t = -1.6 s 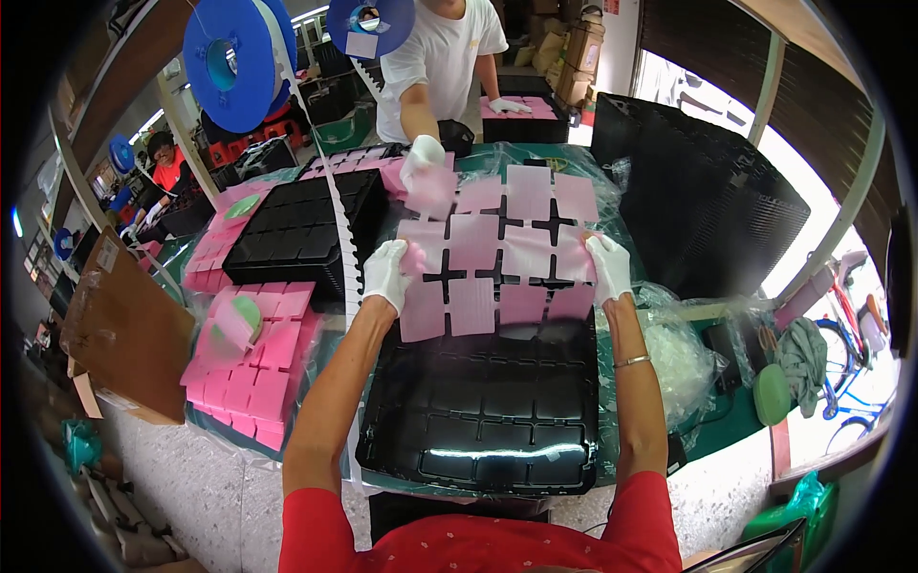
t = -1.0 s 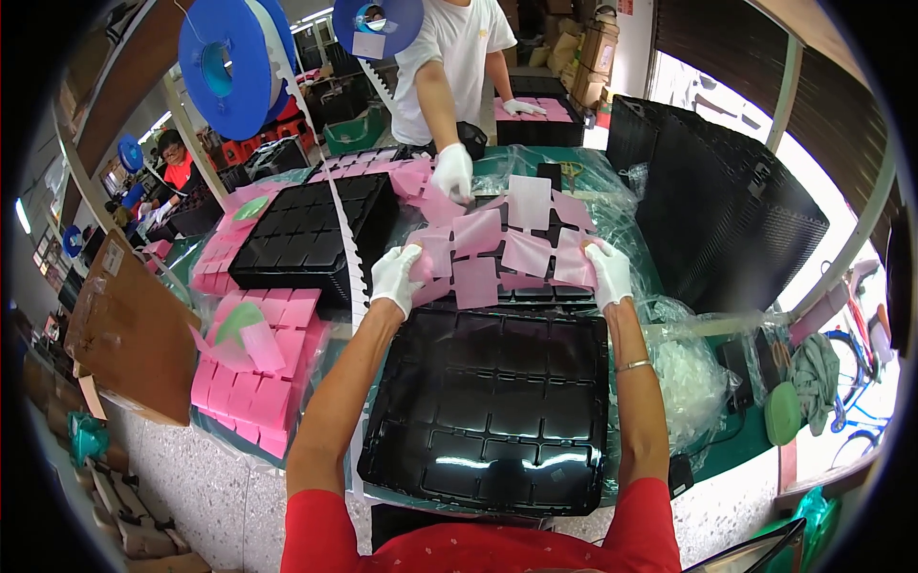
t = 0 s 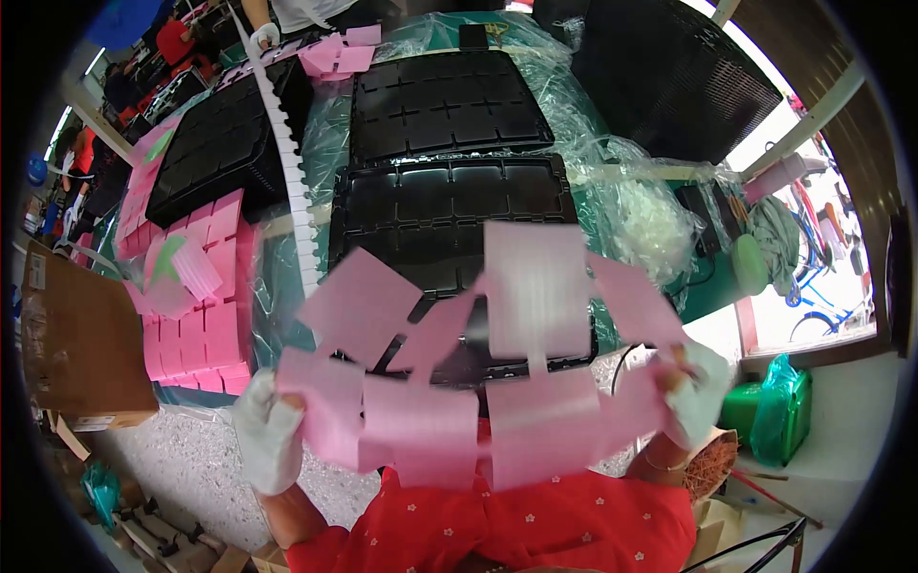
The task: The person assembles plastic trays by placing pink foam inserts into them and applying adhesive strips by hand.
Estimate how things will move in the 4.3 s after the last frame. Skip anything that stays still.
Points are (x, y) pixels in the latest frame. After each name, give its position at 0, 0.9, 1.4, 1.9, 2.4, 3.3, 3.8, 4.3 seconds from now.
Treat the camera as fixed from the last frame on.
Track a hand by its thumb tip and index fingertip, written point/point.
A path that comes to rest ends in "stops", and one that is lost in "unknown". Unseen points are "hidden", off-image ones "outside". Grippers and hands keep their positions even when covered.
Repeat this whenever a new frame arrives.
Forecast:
pink foam insert sheet: (480, 365) (456, 240) stops
left hand: (296, 384)/(301, 375) (353, 265)/(350, 258) (354, 269)/(349, 269) (355, 267)/(349, 259) (351, 267)/(346, 257) (361, 268)/(357, 268) (356, 268)/(348, 266) (358, 265)/(335, 232)
right hand: (650, 361)/(643, 350) (552, 233)/(549, 228) (549, 239)/(550, 225) (557, 242)/(559, 215) (554, 241)/(557, 218) (560, 239)/(563, 219) (550, 245)/(562, 228) (565, 237)/(562, 218)

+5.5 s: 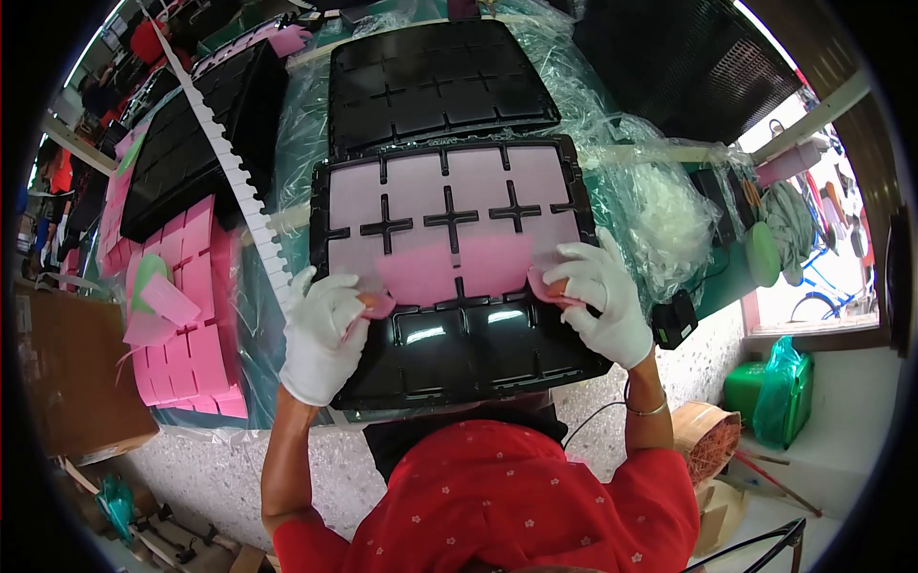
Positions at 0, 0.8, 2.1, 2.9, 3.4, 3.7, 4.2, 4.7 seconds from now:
pink foam insert sheet: (453, 241) (443, 270) (457, 272) (475, 269) stops
left hand: (357, 315)/(364, 306) (350, 390)/(353, 387) (508, 379)/(538, 344) (521, 345)/(535, 333) (525, 340)/(536, 341) (522, 327)/(531, 320) (521, 344)/(534, 333) (490, 373)/(501, 343)
right hand: (568, 307)/(562, 293) (582, 343)/(570, 326) (595, 347)/(603, 335) (591, 353)/(602, 332) (590, 355)/(596, 333) (584, 353)/(590, 330) (603, 337)/(606, 334) (597, 343)/(603, 341)

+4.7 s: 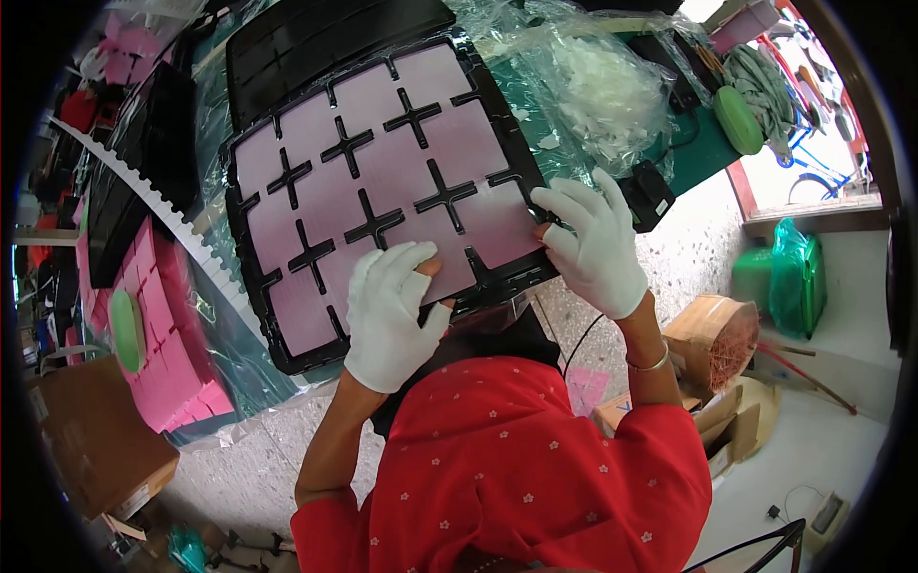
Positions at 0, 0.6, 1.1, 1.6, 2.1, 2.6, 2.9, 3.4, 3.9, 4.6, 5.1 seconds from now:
pink foam insert sheet: (379, 191) (373, 194) (377, 190) (381, 188) (372, 188) (360, 198) (367, 186) (374, 193) (377, 192) (356, 200) (359, 193)
left hand: (433, 301)/(431, 265) (442, 315)/(432, 288) (455, 314)/(448, 281) (495, 325)/(483, 271) (501, 346)/(503, 291) (363, 352)/(321, 302) (341, 278)/(287, 236) (314, 180)/(274, 162) (295, 206)/(250, 179) (365, 373)/(308, 327) (381, 371)/(323, 315)
right hand: (551, 241)/(555, 237) (548, 239)/(546, 229) (566, 232)/(563, 198) (590, 223)/(578, 197) (511, 284)/(507, 225) (525, 240)/(520, 177) (471, 186)/(463, 129) (414, 123)/(423, 78) (448, 112)/(449, 72) (544, 275)/(525, 220) (524, 286)/(508, 226)

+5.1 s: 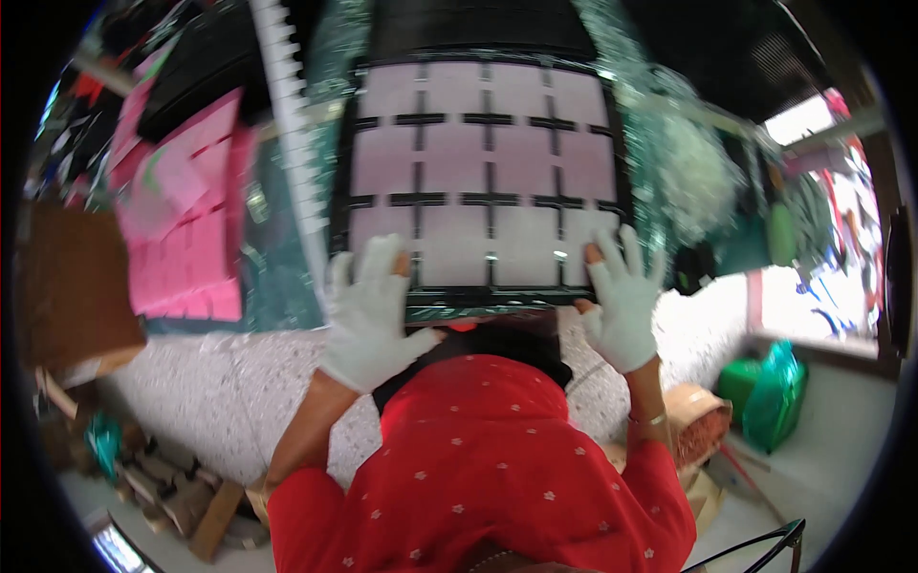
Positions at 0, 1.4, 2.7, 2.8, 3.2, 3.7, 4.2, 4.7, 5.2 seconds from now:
pink foam insert sheet: (485, 165) (486, 169) (484, 163) (484, 166) (511, 138) (530, 152) (518, 185) (509, 192) (504, 202)
black plastic tray: (485, 169) (485, 169) (487, 167) (487, 170) (514, 139) (532, 151) (520, 184) (511, 191) (506, 201)
left hand: (432, 332)/(400, 257) (432, 154)/(397, 111) (360, 169)/(343, 147) (363, 171)/(347, 147) (342, 169)/(312, 126) (352, 157)/(327, 118) (368, 119)/(351, 118) (352, 115)/(347, 121) (366, 117)/(361, 114)
right hand: (583, 304)/(593, 248) (559, 137)/(576, 102) (631, 183)/(637, 170) (633, 183)/(642, 168) (674, 185)/(683, 161) (693, 202)/(697, 177) (685, 205)/(689, 179) (664, 205)/(668, 182) (648, 198)/(658, 175)

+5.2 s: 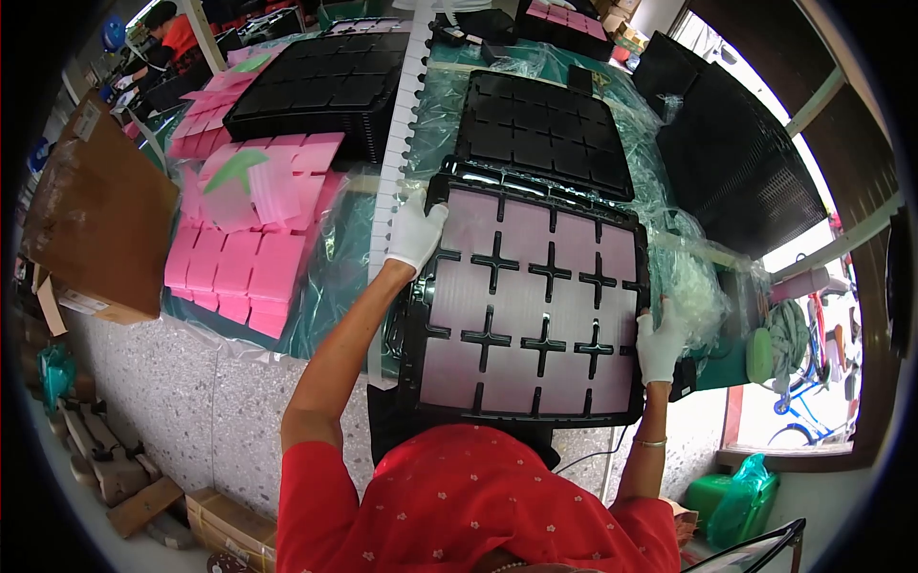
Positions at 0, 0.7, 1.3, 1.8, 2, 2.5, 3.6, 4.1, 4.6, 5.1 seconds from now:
pink foam insert sheet: (534, 304) (522, 307) (529, 309) (529, 309) (523, 303) (545, 295) (527, 306) (520, 331) (527, 334) (534, 319)
black plastic tray: (534, 304) (521, 306) (532, 308) (533, 310) (529, 304) (549, 296) (528, 307) (518, 331) (527, 335) (537, 319)
left hand: (440, 203)/(434, 199) (442, 207)/(432, 194) (422, 216)/(413, 186) (412, 210)/(403, 180) (400, 200)/(391, 171) (424, 199)/(413, 174) (447, 198)/(445, 157) (462, 211)/(468, 162) (471, 223)/(467, 173) (437, 275)/(438, 270)
right hand: (648, 316)/(659, 298) (524, 244)/(523, 212) (633, 328)/(642, 318) (639, 329)/(648, 315) (650, 330)/(652, 305) (681, 307)/(678, 285) (587, 252)/(583, 221) (513, 219)/(492, 189) (532, 220)/(550, 198) (665, 240)/(676, 206)

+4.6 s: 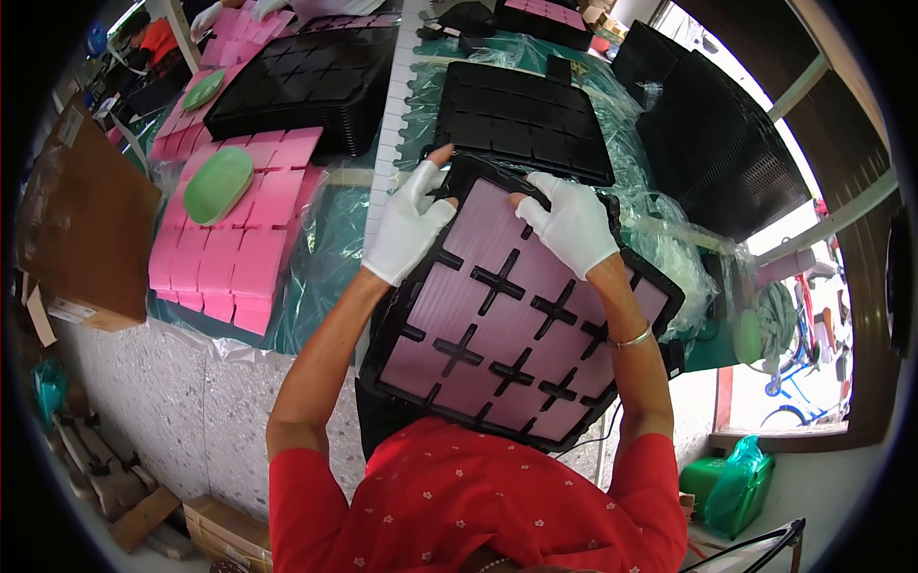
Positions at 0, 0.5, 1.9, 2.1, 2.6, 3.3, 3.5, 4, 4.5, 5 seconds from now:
black plastic tray: (514, 318) (520, 304) (518, 121) (518, 120) (523, 126) (529, 120) stops
long white strip of adhesive tabs: (389, 143) (389, 143) (389, 143) (389, 143) (389, 143) (389, 143) (363, 185) (392, 188) (395, 174) (381, 151)
small white adhesive tab: hidden hidden hidden hidden hidden hidden hidden hidden (525, 262) (584, 215)
left hand: (454, 209)/(449, 161) (421, 263)/(422, 259) (420, 117)/(418, 108) (419, 117)/(417, 110) (435, 114)/(425, 106) (358, 244)/(351, 224) (365, 219)/(367, 213) (401, 222)/(420, 208) (399, 232)/(414, 226) (396, 279)/(411, 275)
right hand: (514, 204)/(532, 183) (649, 222)/(659, 188) (597, 154)/(599, 160) (601, 155)/(602, 160) (606, 157)/(607, 160) (560, 299)/(565, 282) (476, 311)/(472, 290) (426, 301)/(427, 292) (539, 276)/(541, 276) (590, 214)/(591, 213)

